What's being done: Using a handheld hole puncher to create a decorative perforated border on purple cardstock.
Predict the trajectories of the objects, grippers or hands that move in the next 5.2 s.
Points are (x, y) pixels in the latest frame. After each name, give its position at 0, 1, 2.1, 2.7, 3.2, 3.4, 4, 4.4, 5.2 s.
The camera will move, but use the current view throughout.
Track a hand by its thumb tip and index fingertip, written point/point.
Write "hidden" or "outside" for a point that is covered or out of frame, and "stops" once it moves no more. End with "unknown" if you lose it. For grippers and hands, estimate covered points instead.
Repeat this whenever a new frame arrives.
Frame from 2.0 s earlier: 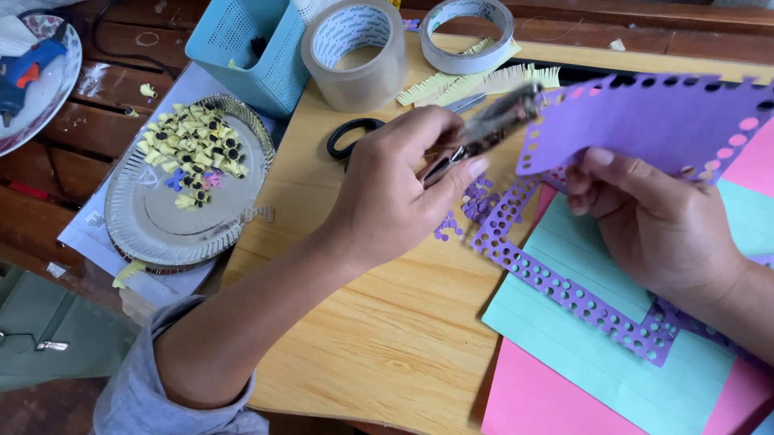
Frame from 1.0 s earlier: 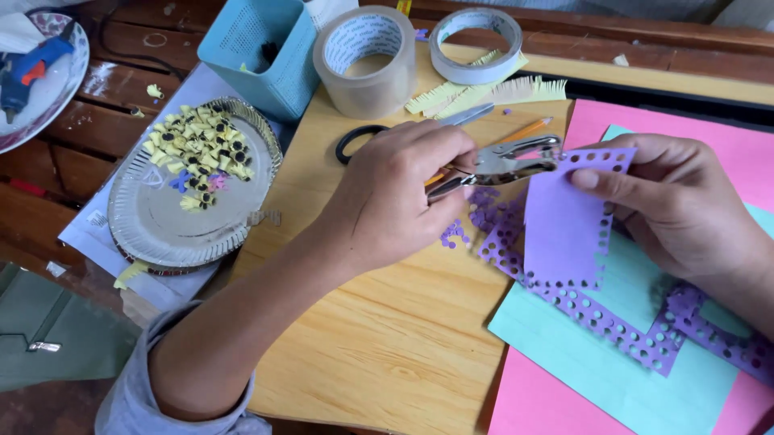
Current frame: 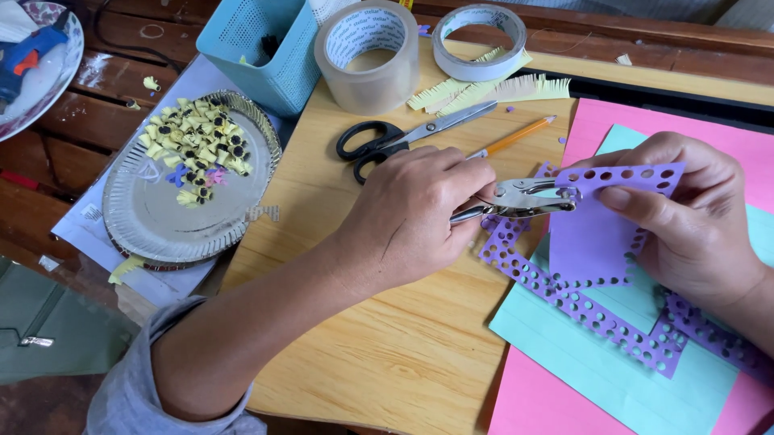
metal handheld hole puncher: (501, 199) (495, 188) (487, 194) (494, 185) (491, 190) (491, 190) (491, 192) (494, 189) (488, 182)
purple cardstock piece with punched border: (597, 227) (589, 222) (584, 211) (586, 211) (583, 212) (583, 213) (586, 218) (591, 211) (598, 198)
left hand: (464, 210)/(472, 201) (457, 202)/(469, 191) (441, 212)/(461, 194) (442, 196)/(467, 186) (448, 189)/(460, 189) (448, 197)/(462, 186) (451, 193)/(461, 190) (448, 197)/(459, 190) (432, 192)/(448, 185)
right hand: (604, 194)/(622, 183) (606, 188)/(615, 179) (584, 184)/(577, 164) (590, 179)/(583, 161) (588, 184)/(578, 166) (586, 186)/(580, 171) (584, 188)/(579, 177) (586, 179)/(578, 166) (608, 163)/(610, 161)

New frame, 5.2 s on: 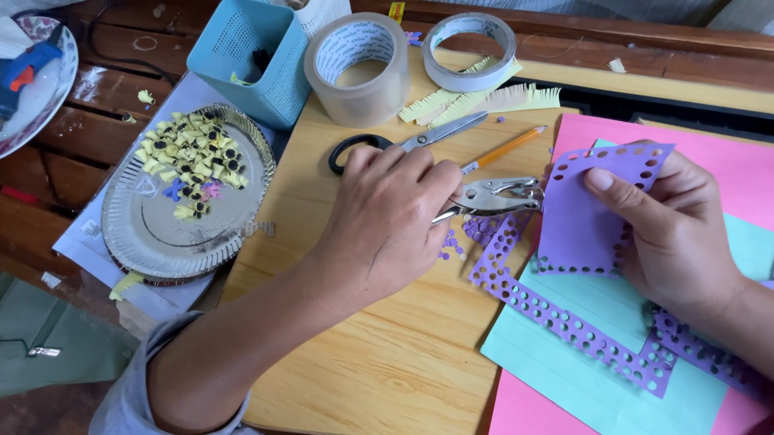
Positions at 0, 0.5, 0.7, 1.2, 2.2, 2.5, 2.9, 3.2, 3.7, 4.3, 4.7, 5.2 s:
metal handheld hole puncher: (476, 198) (486, 208) (488, 210) (490, 214) (484, 211) (483, 215) (483, 215) (483, 209) (482, 212) stops
purple cardstock piece with punched border: (588, 210) (580, 222) (578, 222) (578, 226) (564, 230) (561, 233) (562, 234) (558, 225) (574, 211) (569, 218) (577, 202) (579, 201)
left hand: (422, 208)/(437, 202) (447, 218)/(455, 206) (450, 220)/(456, 210) (446, 225)/(454, 214) (440, 221)/(452, 211) (433, 221)/(446, 214) (432, 222)/(444, 213) (433, 214)/(449, 208) (435, 219)/(449, 209) (434, 217)/(443, 211) (439, 217)/(447, 208) (443, 220)/(444, 212)
right hand: (597, 176)/(599, 174) (581, 191)/(579, 186) (580, 191)/(575, 184) (576, 193)/(570, 187) (573, 200)/(576, 191) (569, 202)/(566, 191) (570, 207)/(563, 190) (566, 203)/(569, 203) (570, 192)/(625, 240) (567, 199)/(567, 206) (568, 192)/(593, 217) (568, 198)/(576, 212)

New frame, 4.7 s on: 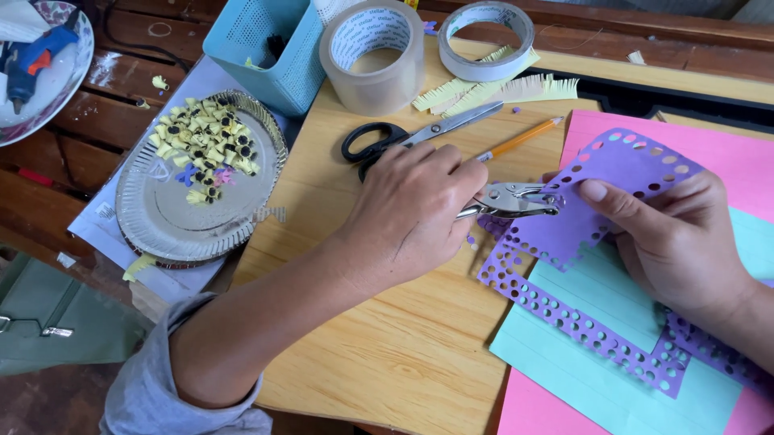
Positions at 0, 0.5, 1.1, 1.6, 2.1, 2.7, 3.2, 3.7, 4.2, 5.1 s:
purple cardstock piece with punched border: (595, 193) (597, 193) (611, 181) (610, 180) (628, 171) (632, 172) (625, 176) (629, 166) (625, 169) (645, 165)
right hand: (587, 183)/(611, 209) (586, 190)/(593, 204) (585, 191)/(613, 217) (582, 193)/(608, 223) (583, 193)/(602, 204) (581, 196)/(608, 206) (577, 199)/(615, 227) (582, 195)/(606, 218) (581, 197)/(653, 234) (580, 196)/(597, 203)

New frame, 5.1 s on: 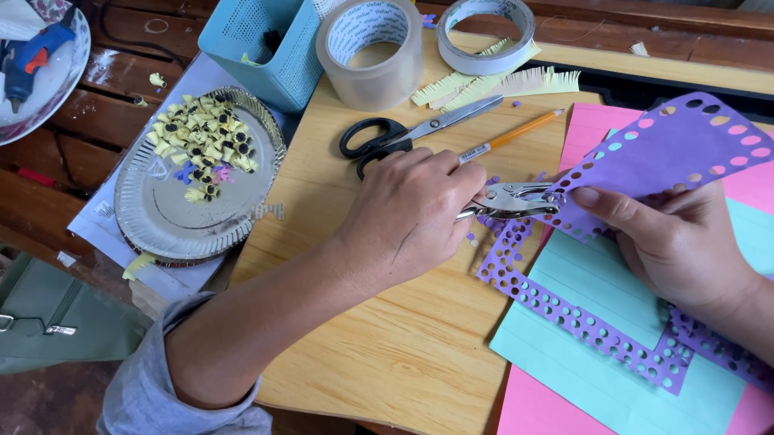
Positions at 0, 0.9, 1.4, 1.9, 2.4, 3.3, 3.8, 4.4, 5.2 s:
metal handheld hole puncher: (493, 201) (489, 196) (476, 178) (495, 156) (493, 150) (483, 181) (495, 206) (493, 208) (503, 203)
purple cardstock piece with punched border: (647, 161) (652, 158) (642, 143) (563, 190) (543, 214) (645, 147) (627, 172) stops
left hand: (457, 200)/(464, 196) (441, 194)/(462, 194) (439, 201)/(442, 181) (508, 186)/(491, 151) (507, 182)/(483, 184) (447, 202)/(445, 184) (445, 214)/(455, 203) (443, 216)/(453, 202) (465, 197)/(462, 203)
right hand: (581, 192)/(598, 200) (583, 187)/(599, 204) (588, 189)/(586, 184) (549, 230)/(528, 198) (564, 224)/(554, 211) (609, 194)/(620, 162) (587, 215)/(607, 204) (583, 218)/(583, 192) (580, 217)/(603, 226)

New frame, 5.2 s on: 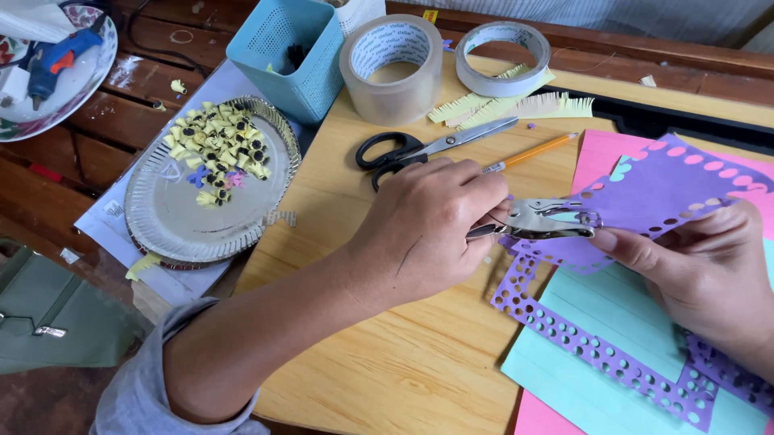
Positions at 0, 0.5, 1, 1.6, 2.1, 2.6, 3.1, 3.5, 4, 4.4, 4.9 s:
metal handheld hole puncher: (522, 219) (518, 216) (504, 208) (511, 225) (514, 230) (513, 230) (506, 203) (509, 220) stops
purple cardstock piece with punched border: (641, 199) (631, 201) (635, 191) (589, 194) (585, 201) (582, 205) (647, 158) (648, 167) (638, 177) (633, 178) (661, 168)
left hand: (484, 211)/(481, 216) (475, 221)/(483, 214) (455, 208)/(466, 205) (461, 223)/(481, 207) (466, 234)/(479, 219) (462, 227)/(476, 219) (459, 208)/(471, 197) (470, 229)/(477, 218) (472, 230)/(484, 219) (467, 228)/(481, 215) (465, 222)/(478, 216)
right hand: (596, 238)/(619, 248) (588, 247)/(599, 230) (603, 232)/(613, 206) (604, 224)/(611, 211) (598, 228)/(606, 216) (595, 231)/(606, 222) (616, 202)/(618, 181) (607, 210)/(608, 188) (599, 216)/(598, 199) (591, 224)/(590, 200) (603, 208)/(611, 196)

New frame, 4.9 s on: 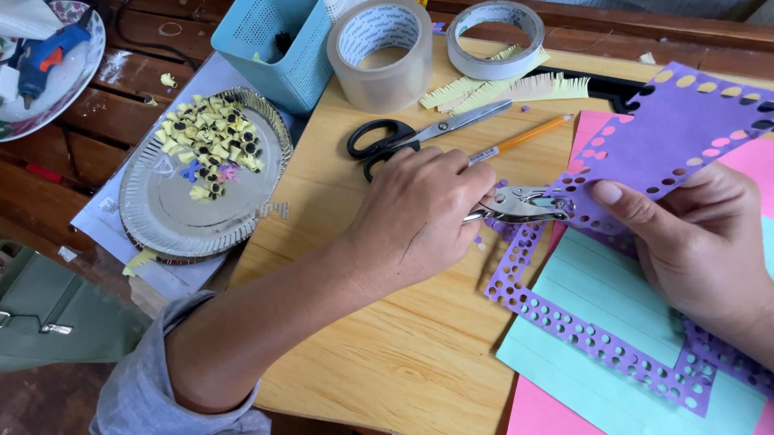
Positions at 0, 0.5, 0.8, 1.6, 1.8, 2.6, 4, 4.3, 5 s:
metal handheld hole puncher: (505, 204) (505, 208) (507, 209) (507, 200) (505, 202) (508, 183) (510, 183) (518, 192) (520, 198)
purple cardstock piece with punched border: (659, 147) (656, 149) (648, 157) (673, 148) (670, 151) (689, 161) (708, 164) (695, 168) (692, 171)
left hand: (459, 209)/(472, 202) (464, 211)/(475, 203) (462, 215)/(469, 204) (464, 208)/(475, 202) (462, 210)/(475, 203) (478, 197)/(473, 190) (483, 198)/(478, 190) (491, 202)/(482, 197) (493, 209)/(484, 200)
right hand: (600, 191)/(608, 179) (591, 195)/(600, 188) (592, 197)/(598, 188) (604, 181)/(626, 215) (602, 184)/(639, 230) (602, 179)/(607, 188) (611, 184)/(610, 189) (593, 191)/(592, 208) (589, 204)/(583, 211)

